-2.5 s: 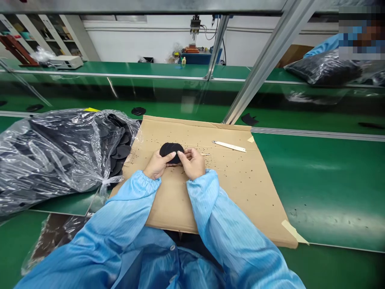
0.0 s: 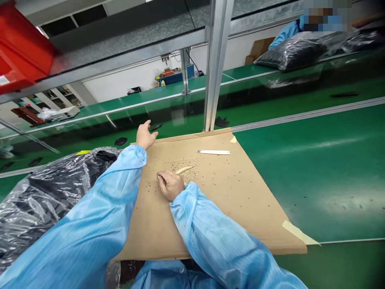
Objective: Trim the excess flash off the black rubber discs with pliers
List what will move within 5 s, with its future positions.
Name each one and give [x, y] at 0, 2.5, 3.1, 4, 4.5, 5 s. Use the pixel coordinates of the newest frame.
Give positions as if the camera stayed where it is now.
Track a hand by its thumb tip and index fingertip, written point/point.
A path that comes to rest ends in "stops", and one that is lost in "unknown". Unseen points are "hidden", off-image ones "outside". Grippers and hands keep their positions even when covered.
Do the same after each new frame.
cream-handled pliers: [182, 170] [182, 170] [178, 176] [176, 171] [177, 174] [176, 177]
left hand: [157, 134]/[152, 124] [168, 169]/[166, 164] [158, 167]/[158, 166] [159, 167]/[158, 169] [158, 167]/[156, 167] [158, 167]/[156, 163]

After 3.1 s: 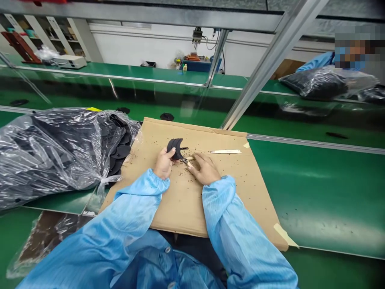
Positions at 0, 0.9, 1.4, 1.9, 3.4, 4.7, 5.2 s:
stack of black rubber discs: [175, 149] [173, 150] [173, 148] [175, 151] [171, 155] hidden [178, 150]
cream-handled pliers: [189, 162] [193, 157] [193, 159] [192, 162] [195, 160] [201, 159] [201, 159]
right hand: [188, 167]/[190, 155] [189, 160]/[192, 151] [190, 161]/[191, 155] [187, 164]/[188, 155] [191, 161]/[193, 155] [123, 159]/[125, 159] [125, 162]/[125, 159]

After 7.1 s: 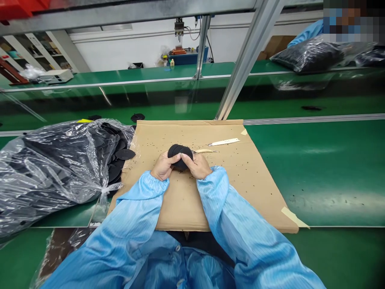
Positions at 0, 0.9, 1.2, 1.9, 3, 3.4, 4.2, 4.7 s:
stack of black rubber discs: [180, 156] [176, 152] [177, 152] [170, 147] [178, 153] [180, 137] hidden hidden
left hand: [181, 154]/[181, 150] [178, 148]/[180, 151] [179, 148]/[180, 151] [169, 145]/[170, 141] [175, 145]/[174, 142] [168, 143]/[169, 145] unknown

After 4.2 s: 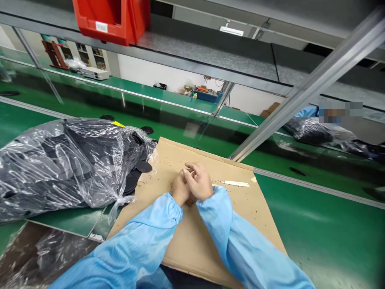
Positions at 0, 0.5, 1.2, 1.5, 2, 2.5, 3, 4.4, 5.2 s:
right hand: [186, 169]/[185, 164] [198, 178]/[197, 172] [195, 149]/[197, 151] [192, 153]/[195, 147] [182, 151]/[185, 143] [192, 181]/[192, 173] [198, 187]/[197, 173] [195, 186]/[190, 179] [195, 185]/[190, 179]

